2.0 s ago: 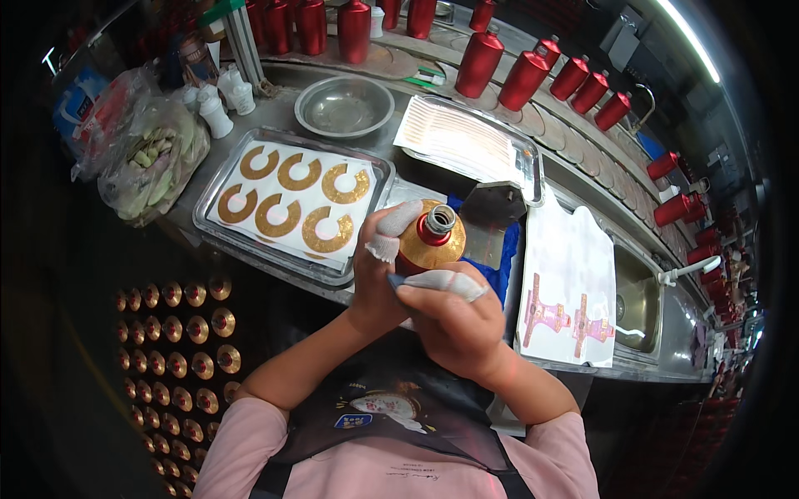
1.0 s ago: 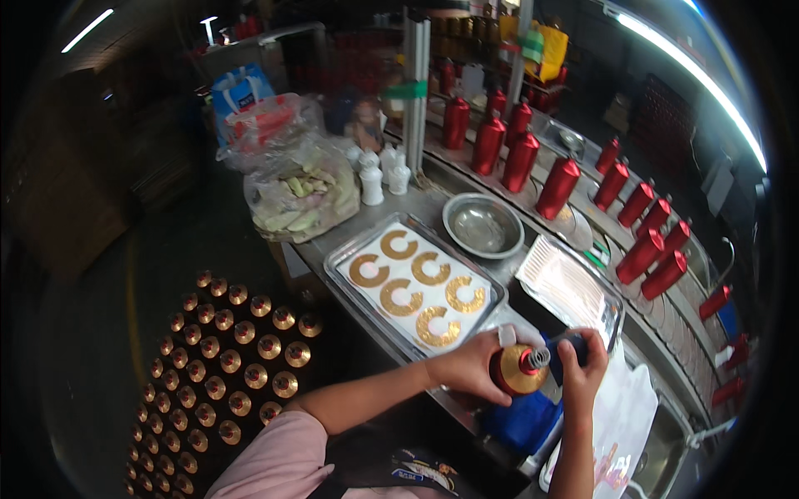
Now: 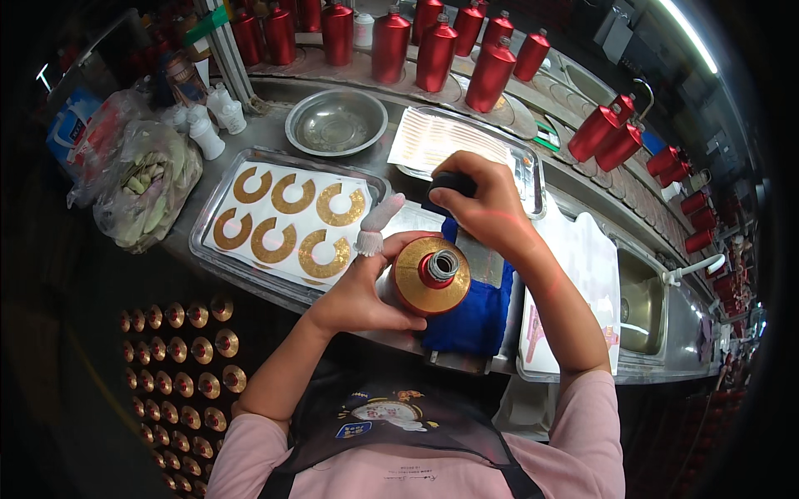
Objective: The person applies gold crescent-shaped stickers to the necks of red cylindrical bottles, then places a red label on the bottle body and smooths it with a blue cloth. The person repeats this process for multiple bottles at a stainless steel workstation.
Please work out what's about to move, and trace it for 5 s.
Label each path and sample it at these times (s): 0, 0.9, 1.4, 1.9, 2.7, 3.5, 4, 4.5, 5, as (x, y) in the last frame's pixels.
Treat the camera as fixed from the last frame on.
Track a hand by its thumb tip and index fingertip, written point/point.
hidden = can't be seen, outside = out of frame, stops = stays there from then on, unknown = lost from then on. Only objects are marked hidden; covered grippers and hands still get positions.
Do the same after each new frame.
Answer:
red bottle with gold shoulder: (428, 277) (424, 275) (497, 310) (492, 285) stops
dark blue scraper card: (451, 185) (410, 328) hidden hidden (540, 351) (526, 396) (508, 392) (515, 394) (521, 397)
thin gold strip decal: hidden hidden hidden hidden hidden (490, 343) (472, 336) (486, 341) (495, 346)
left hand: (422, 330)/(428, 238) (437, 297)/(392, 238) (524, 282)/(485, 233) (514, 268)/(463, 211) (400, 137)/(387, 116) (465, 336)/(459, 298) (435, 331)/(422, 276) (466, 341)/(483, 294) (478, 341)/(448, 273)
right hand: (432, 205)/(433, 187) (424, 347)/(422, 341) (485, 374)/(514, 313) (480, 360)/(507, 300) (536, 310)/(548, 270) (511, 350)/(514, 354) (499, 342)/(503, 347) (508, 342)/(511, 348) (517, 350)/(520, 356)

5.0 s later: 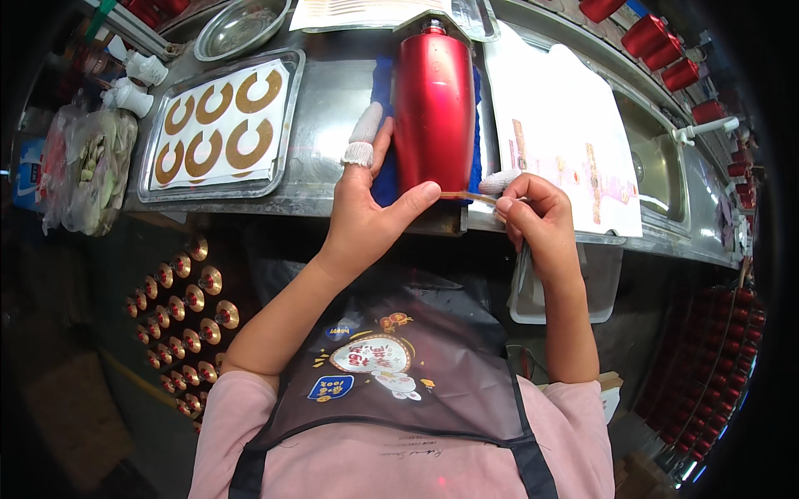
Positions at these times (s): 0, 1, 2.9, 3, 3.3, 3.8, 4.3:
dark blue scraper card: (519, 268) (515, 261) (491, 253) (491, 253) (491, 249) (506, 258) hidden
thin gold strip decal: (464, 196) (456, 195) (440, 192) (440, 193) (443, 191) stops
left hand: (432, 189)/(376, 114) (428, 189)/(389, 118) (426, 192)/(375, 117) (425, 191)/(374, 116) (425, 232)/(425, 190) (398, 225)/(411, 187) (414, 212)/(443, 185)
right hand: (500, 200)/(506, 209) (488, 195)/(496, 205) (447, 190)/(476, 201) (446, 189)/(476, 202) (448, 187)/(476, 200) (468, 193)/(479, 201) (462, 189)/(466, 190)

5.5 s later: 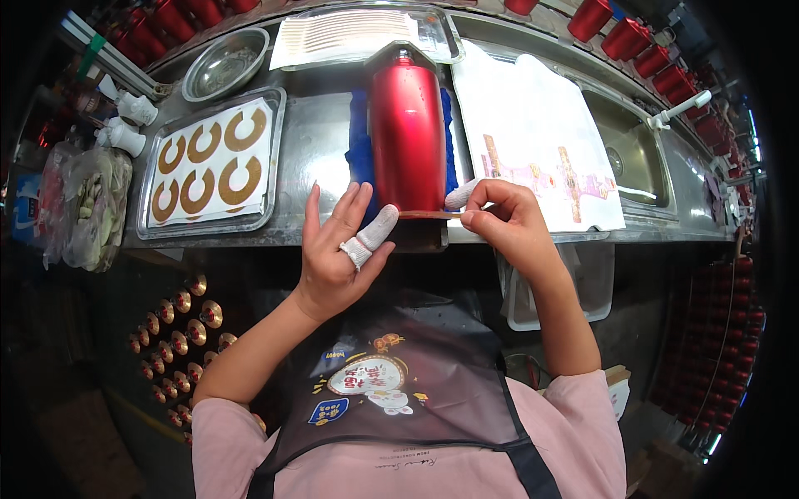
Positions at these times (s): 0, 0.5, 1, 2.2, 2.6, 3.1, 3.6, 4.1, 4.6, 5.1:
left hand: (382, 245)/(389, 210) (375, 247)/(381, 213) (394, 237)/(422, 207) (410, 232)/(432, 210) (397, 234)/(386, 182) (395, 235)/(414, 209) (397, 232)/(384, 178) (389, 242)/(398, 211) (416, 215)/(427, 171) (383, 241)/(387, 210)

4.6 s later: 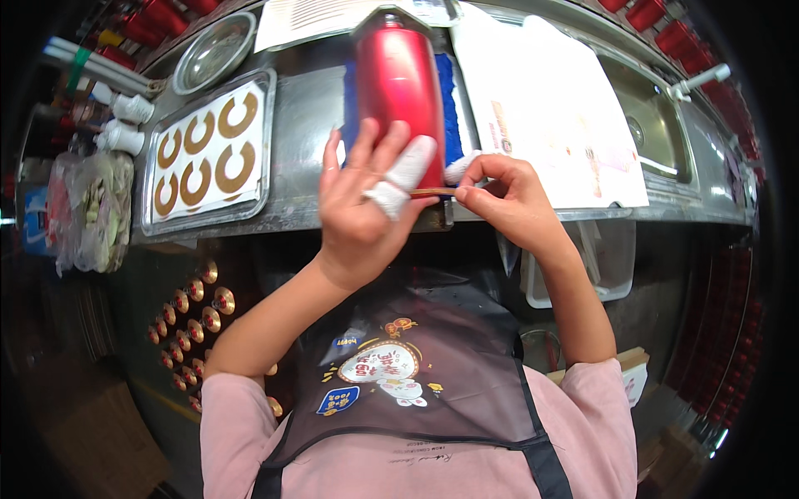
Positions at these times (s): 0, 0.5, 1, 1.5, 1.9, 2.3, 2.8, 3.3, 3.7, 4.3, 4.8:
dark blue scraper card: (508, 253) (509, 252) (501, 252) (504, 260) (476, 252) hidden hidden hidden (467, 275) hidden hidden
thin gold strip decal: (432, 192) (422, 194) (434, 191) (414, 193) (405, 192) (420, 189) (410, 197) (408, 198) (409, 198) (394, 202) (384, 203)
left hand: (419, 194)/(426, 145) (386, 223)/(385, 189) (419, 194)/(430, 155) (375, 227)/(370, 192) (364, 218)/(364, 180) (385, 203)/(412, 181) (386, 226)/(368, 176) (386, 227)/(398, 193) (412, 202)/(393, 134) (383, 197)/(354, 138) (377, 244)/(364, 197)
right hand: (458, 191)/(466, 195) (462, 189)/(468, 195) (452, 189)/(457, 194) (457, 191)/(460, 195) (440, 185)/(439, 190) (436, 187)/(438, 190) (441, 192)/(450, 188) (414, 196)/(450, 179) (440, 200)/(443, 179) (413, 197)/(440, 171) (408, 196)/(438, 168)

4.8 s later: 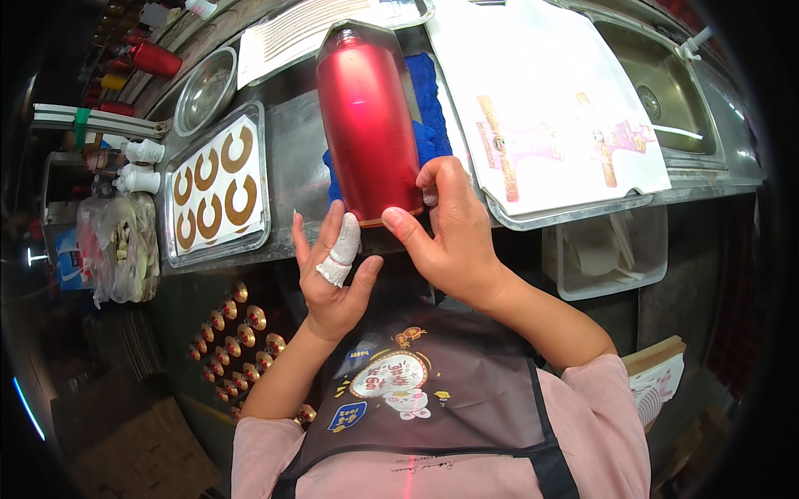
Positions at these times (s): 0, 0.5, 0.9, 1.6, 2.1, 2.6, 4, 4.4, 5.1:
red bottle with gold shoulder: (368, 131) (367, 128) (365, 120) (366, 128) (368, 130) (370, 133) (372, 129) (367, 128) (335, 130)
dark blue scraper card: hidden (457, 279) hidden hidden (658, 140) (663, 179) (612, 84) (630, 87) (526, 121)
thin gold strip decal: (373, 222) (395, 210) (396, 211) (398, 212) (386, 219) (389, 220) (407, 219) (396, 218) (384, 222)
pink and gold label decal: (612, 138) (612, 138) (612, 138) (612, 138) (612, 138) (612, 136) (571, 76) (553, 36) (310, 184)
left hand: (376, 260)/(355, 217) (398, 236)/(401, 209) (396, 210)/(410, 152) (380, 212)/(368, 157) (384, 211)/(371, 160) (385, 214)/(374, 162) (403, 218)/(384, 161) (400, 217)/(349, 145) (362, 193)/(343, 121)
right hand: (392, 214)/(421, 180) (436, 196)/(429, 179) (437, 250)/(418, 223) (410, 267)/(398, 235) (651, 103)/(658, 105) (631, 132)/(640, 138) (577, 49)/(582, 47) (579, 27)/(583, 25) (371, 88)/(380, 69)

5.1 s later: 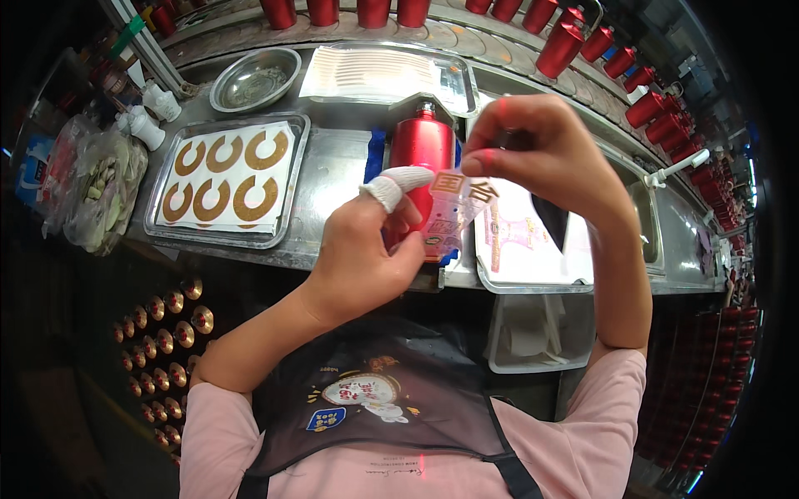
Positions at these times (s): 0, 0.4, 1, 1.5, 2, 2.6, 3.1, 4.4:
dark blue scraper card: (551, 218) (485, 185) hidden hidden hidden hidden hidden hidden
pink and gold label decal: (452, 212) (423, 194) (426, 194) (425, 193) (423, 193) (431, 191) (427, 195) (422, 201)
left hand: (417, 232)/(426, 175) (375, 220)/(386, 174) (407, 231)/(415, 170) (403, 245)/(393, 167) (394, 233)/(378, 174) (410, 230)/(372, 160) (403, 223)/(368, 161) (413, 248)/(419, 177)
right hand: (469, 165)/(476, 155) (444, 124)/(453, 108) (438, 215)/(446, 149) (425, 231)/(435, 161) (424, 233)/(429, 161) (427, 218)/(436, 143) (427, 215)/(440, 141) (428, 241)/(437, 169)

